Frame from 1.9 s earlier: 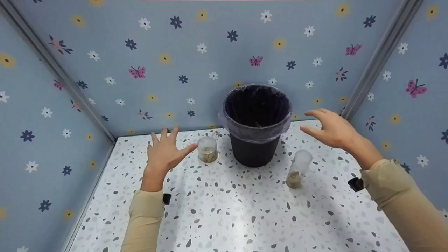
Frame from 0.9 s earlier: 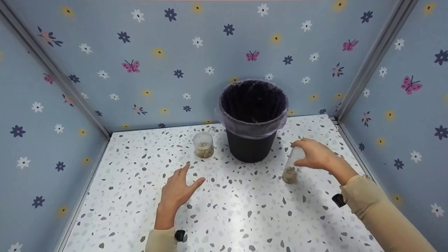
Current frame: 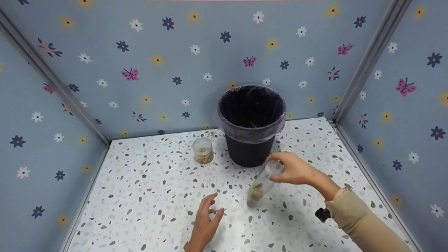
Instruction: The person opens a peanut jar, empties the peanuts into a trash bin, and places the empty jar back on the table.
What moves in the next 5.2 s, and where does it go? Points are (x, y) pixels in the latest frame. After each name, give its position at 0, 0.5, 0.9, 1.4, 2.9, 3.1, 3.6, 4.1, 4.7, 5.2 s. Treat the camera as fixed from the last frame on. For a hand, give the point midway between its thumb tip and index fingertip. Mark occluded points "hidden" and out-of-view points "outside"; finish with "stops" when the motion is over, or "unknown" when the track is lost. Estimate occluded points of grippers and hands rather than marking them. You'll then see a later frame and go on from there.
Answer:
tall clear plastic jar: (263, 184) (247, 200) (246, 198) (243, 188) (241, 181) (241, 181) stops
small translucent jar lid: (274, 167) (260, 184) (259, 184) (258, 174) (256, 168) (254, 168) (253, 167) (257, 173) (268, 171) (292, 169)
left hand: (215, 195) (226, 205) (234, 205) (231, 192) (226, 186) (227, 187) (227, 186) (227, 188) (225, 188) (223, 189)
right hand: (263, 167) (248, 184) (247, 184) (247, 174) (251, 160) (252, 154) (246, 163) (248, 171) (259, 169) (281, 163)

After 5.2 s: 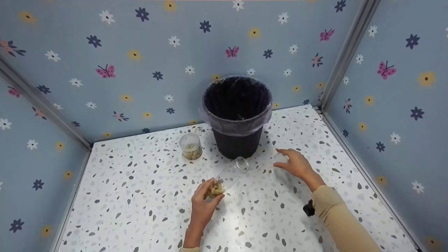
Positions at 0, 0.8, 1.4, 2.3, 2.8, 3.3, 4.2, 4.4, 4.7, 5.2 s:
tall clear plastic jar: (228, 177) (228, 177) (227, 178) (227, 178) (226, 179) (226, 179) (187, 121) (190, 113) (192, 99) (201, 95)
small translucent jar lid: (281, 159) (294, 162) (293, 165) stops
left hand: (214, 184) (214, 184) (213, 185) (213, 186) (212, 187) (212, 187) (172, 132) (173, 120) (174, 104) (180, 90)
right hand: (270, 154) (285, 157) (284, 161) (272, 124) (260, 107) (257, 109) stops

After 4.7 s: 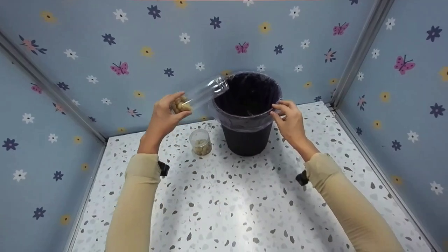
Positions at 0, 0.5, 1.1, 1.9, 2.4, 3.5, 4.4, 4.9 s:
tall clear plastic jar: (202, 94) (210, 90) (212, 84) (209, 83) (208, 93) (227, 147) (241, 169) (262, 167)
left hand: (184, 100) (190, 86) (192, 75) (188, 75) (186, 88) (202, 151) (219, 173) (218, 180)
right hand: (267, 105) (267, 105) (267, 106) (269, 105) (269, 114) (260, 152) (258, 167) (270, 157)

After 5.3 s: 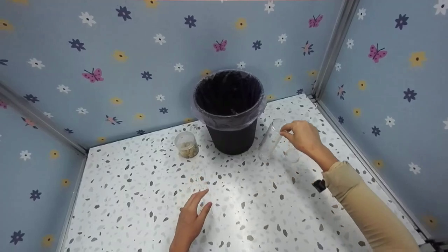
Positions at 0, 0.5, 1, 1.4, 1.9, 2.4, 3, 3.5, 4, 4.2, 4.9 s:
tall clear plastic jar: (271, 139) (280, 124) stops
short wide clear peanut jar: (186, 146) (186, 146) (186, 146) (186, 146) (186, 146) (186, 146) (186, 146) (186, 146) (189, 145) (190, 144) (195, 165)
wide translucent jar lid: (185, 139) (185, 139) (185, 139) (185, 139) (185, 139) (185, 139) (185, 139) (185, 139) (187, 139) (187, 139) (193, 160)
left hand: (205, 191) (203, 196) (203, 202) (206, 205) (209, 211) (205, 206) (187, 171) (179, 146) (182, 139) (183, 138) (189, 156)
right hand: (275, 130) (282, 114) (280, 114) (280, 115) (280, 115) (274, 134) (276, 149) (271, 162) (272, 170) (272, 171) (260, 177)

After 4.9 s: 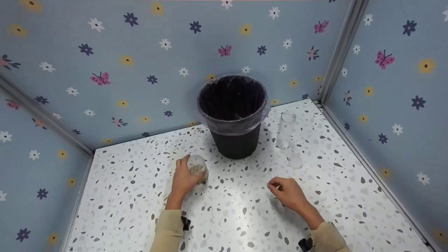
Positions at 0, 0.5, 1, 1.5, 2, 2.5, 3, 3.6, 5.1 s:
short wide clear peanut jar: (197, 169) (214, 184) (227, 199) (235, 202) (238, 201) (238, 203) (237, 206) (241, 205) (237, 209)
wide translucent jar lid: (195, 164) (211, 180) (220, 198) (225, 202) (226, 202) (225, 204) (223, 206) (227, 207) (223, 212)
left hand: (192, 160) (209, 175) (219, 191) (225, 194) (226, 196) (224, 202) (221, 200) (226, 208) (225, 209)
right hand: (263, 183) (251, 187) (244, 182) (239, 187) (241, 186) (239, 188) (238, 191) (242, 190) (238, 194)

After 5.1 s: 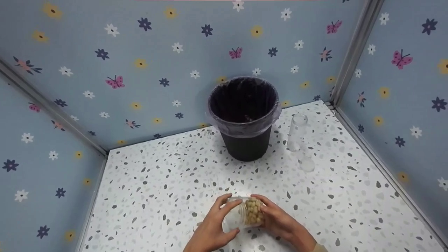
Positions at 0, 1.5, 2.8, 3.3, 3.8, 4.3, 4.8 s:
short wide clear peanut jar: (249, 212) (270, 218) (278, 212) (280, 200) (285, 161) (284, 104) (265, 86)
wide translucent jar lid: (234, 215) (259, 176) (278, 170) (274, 172) stops
left hand: (236, 212) (259, 168) (275, 167) (261, 170) (224, 191) (207, 206) (203, 218)
right hand: (249, 197) (276, 204) (285, 200) (286, 188) (292, 151) (292, 95) (270, 72)

